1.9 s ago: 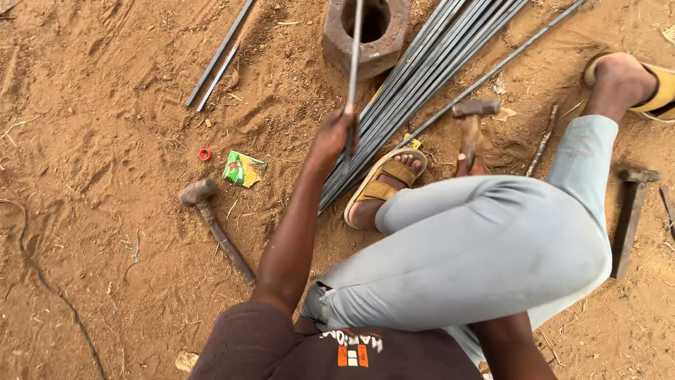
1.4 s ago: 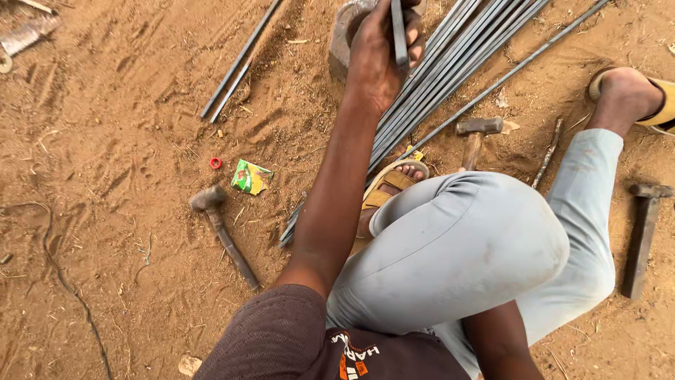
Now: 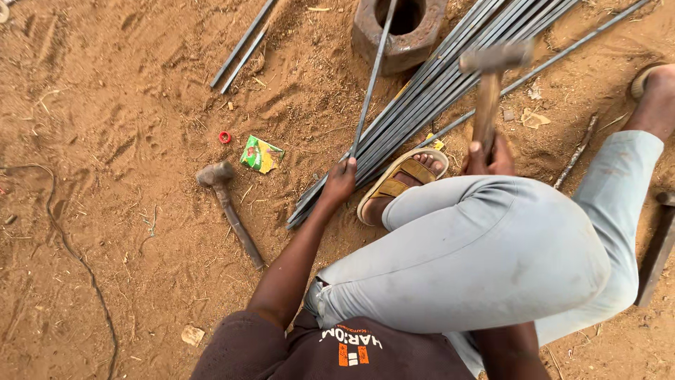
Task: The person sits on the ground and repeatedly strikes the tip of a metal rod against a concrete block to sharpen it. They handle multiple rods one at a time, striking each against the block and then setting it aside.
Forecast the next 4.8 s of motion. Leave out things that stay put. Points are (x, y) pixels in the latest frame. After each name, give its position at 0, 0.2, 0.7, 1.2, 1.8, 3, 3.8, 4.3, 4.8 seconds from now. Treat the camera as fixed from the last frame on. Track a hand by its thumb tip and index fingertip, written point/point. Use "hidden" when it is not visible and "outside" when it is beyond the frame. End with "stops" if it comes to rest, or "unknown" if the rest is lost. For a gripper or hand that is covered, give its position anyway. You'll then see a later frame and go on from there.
long square steel rod: (377, 69) (376, 79) (375, 72) (379, 66) (439, 18) (382, 53) (375, 98) (388, 70) (449, 36)
hammer with light wooden handle: (488, 93) (498, 45) (450, 17) (436, 31) (514, 143) (486, 75) (450, 28) (478, 64) (500, 143)
left hand: (356, 150)/(354, 165) (352, 169)/(353, 183) (350, 166)/(350, 181) (356, 154)/(358, 168) (432, 20)/(448, 46) (356, 144)/(362, 158) (341, 201)/(344, 214) (351, 180)/(358, 187) (439, 53)/(459, 77)
right hand: (474, 134)/(481, 125) (478, 92)/(508, 64) (443, 26)/outside (431, 66)/(446, 41) outside (590, 70)/(635, 46) (441, 44)/(463, 14) (464, 100)/(468, 86) outside

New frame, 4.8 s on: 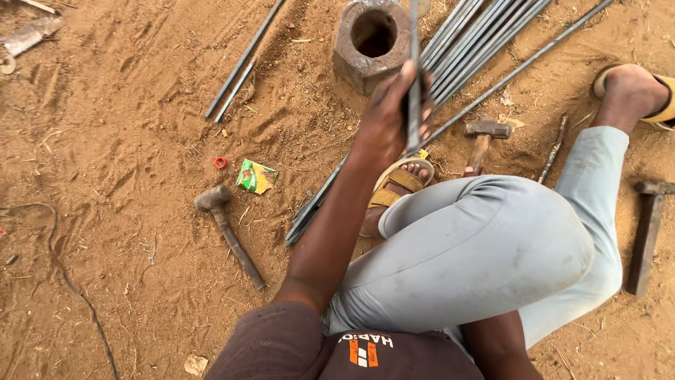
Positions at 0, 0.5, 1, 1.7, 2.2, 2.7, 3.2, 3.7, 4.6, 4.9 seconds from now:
long square steel rod: (415, 53) (428, 32) (369, 78) (367, 93) (382, 57) outside outside outside outside outside
hammer with light wooden handle: (481, 148) (481, 145) (474, 137) (418, 47) (478, 120) (490, 143) (493, 144) (494, 143) (497, 140) (496, 135)
left hand: (408, 68)/(428, 87) (417, 22)/(447, 40) (349, 149)/(361, 158) (346, 180)/(349, 194) (372, 98)/(385, 110) outside outside outside (357, 117)/(358, 131) (352, 58)/(359, 73)
right hand: (635, 64)/(657, 61) (642, 63)/(668, 58) (637, 58)/(671, 49) (410, 64)/(424, 38) (627, 44)/(638, 45) (660, 50)/(671, 54) (665, 45)/(674, 50) (664, 46)/(674, 51) (665, 48)/outside (662, 48)/(671, 55)

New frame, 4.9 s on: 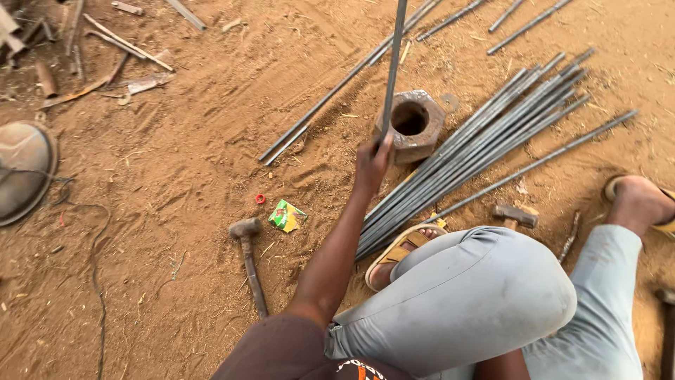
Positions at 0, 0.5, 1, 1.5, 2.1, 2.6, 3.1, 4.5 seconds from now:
long square steel rod: (397, 47) (337, 72) (344, 34) (382, 154) (405, 117) (452, 97) (497, 35) (433, 85)
hammer with light wooden handle: (512, 222) (512, 221) (511, 227) (512, 231) (510, 236) (509, 234) (509, 233) (513, 228)
left hand: (389, 136)/(393, 148) outside (200, 65)/(236, 52) (321, 196)/(350, 190) (394, 121)/(377, 112) (429, 130)/(443, 134) (490, 55)/(505, 67) (387, 173)/(389, 172)

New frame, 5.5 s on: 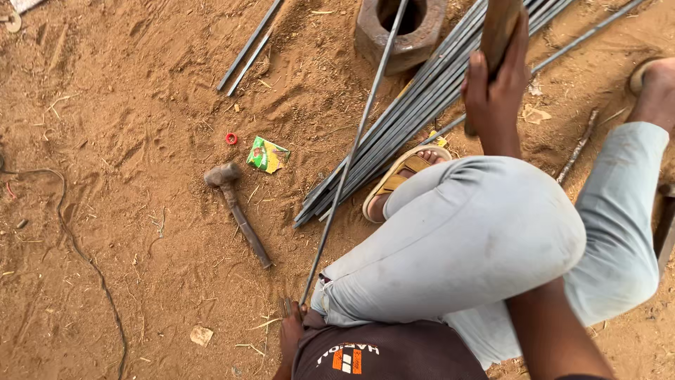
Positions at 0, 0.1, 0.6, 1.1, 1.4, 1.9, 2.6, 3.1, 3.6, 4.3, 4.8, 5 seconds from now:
long square steel rod: (360, 132) (362, 132) (363, 140) (361, 134) (361, 122) (407, 35) outside outside (382, 43) (364, 136) stops
hammer with light wooden handle: (498, 32) (474, 21) (444, 18) (440, 10) (458, 31) (511, 140) (508, 135) (508, 134) (503, 130) (450, 22) (442, 29) (419, 46)
left hand: (302, 304)/(299, 302) (303, 307)/(302, 306) (305, 315)/(301, 310) (300, 319)/(295, 308) (305, 296)/(301, 289) (389, 111)/(394, 121) outside outside (359, 148)/(356, 159) (322, 302)/(331, 299) (313, 301)/(321, 302) (318, 299)/(318, 301)
right hand: (479, 60)/(518, 29) (457, 46)/(492, 12) (433, 23)/outside (437, 24)/outside (448, 52)/(460, 33) outside outside outside outside (439, 33)/outside (428, 20)/(435, 9) (420, 45)/(432, 10)

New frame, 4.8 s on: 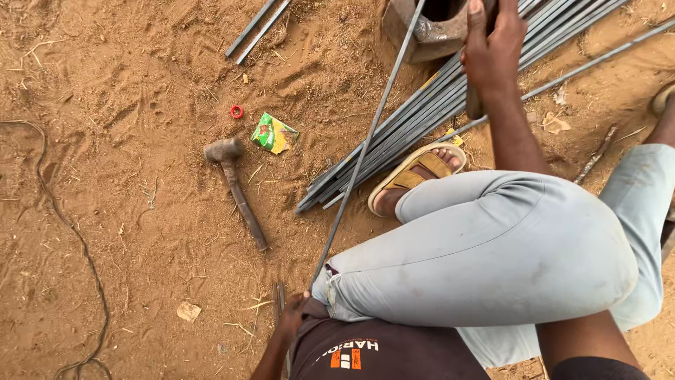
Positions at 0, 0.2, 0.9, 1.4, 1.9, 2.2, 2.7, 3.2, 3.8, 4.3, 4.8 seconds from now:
long square steel rod: (372, 129) (373, 125) (367, 128) (369, 128) (400, 71) (450, 48) (556, 2) outside outside outside (446, 25)
hammer with light wooden handle: (483, 23) (454, 38) (484, 42) (485, 15) (515, 83) (548, 138) (542, 146) stops
left hand: (305, 287)/(312, 288) (310, 285)/(309, 286) (302, 275)/(297, 284) (294, 295)/(292, 295) (346, 191)/(340, 185) (432, 91)/(436, 103) outside outside outside outside (415, 74)/(426, 97)
right hand: (470, 11)/(479, 0) (455, 37)/(474, 0) (478, 34)/(487, 24) (478, 20)/outside (502, 114)/(517, 93) outside outside outside outside outside outside

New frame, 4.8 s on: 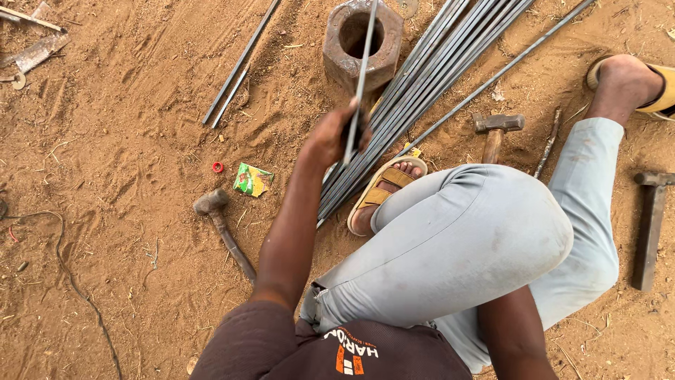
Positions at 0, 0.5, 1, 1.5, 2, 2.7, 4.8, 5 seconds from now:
long square steel rod: (365, 58) (365, 65) (368, 54) outside outside (408, 70) hidden hidden
hammer with light wooden handle: (494, 140) (468, 122) (424, 42) (459, 77) (493, 112) (505, 156) (507, 167) (508, 169)
long square steel rod: (241, 60) (241, 60) (241, 60) (241, 60) (241, 60) (241, 60) hidden (224, 55)
left hand: (352, 101)/(367, 118) (353, 123)/(362, 132) (366, 80)/(373, 97) (364, 73)/(385, 79) (360, 106)/(356, 124) (334, 160)/(330, 164) unknown
right hand: (631, 49)/outside (602, 47)/(668, 30) (416, 69)/(440, 31) (393, 89)/(412, 55) (456, 135)/(468, 118) (625, 56)/(647, 50) (490, 190)/(498, 187) (492, 191)/(499, 186)

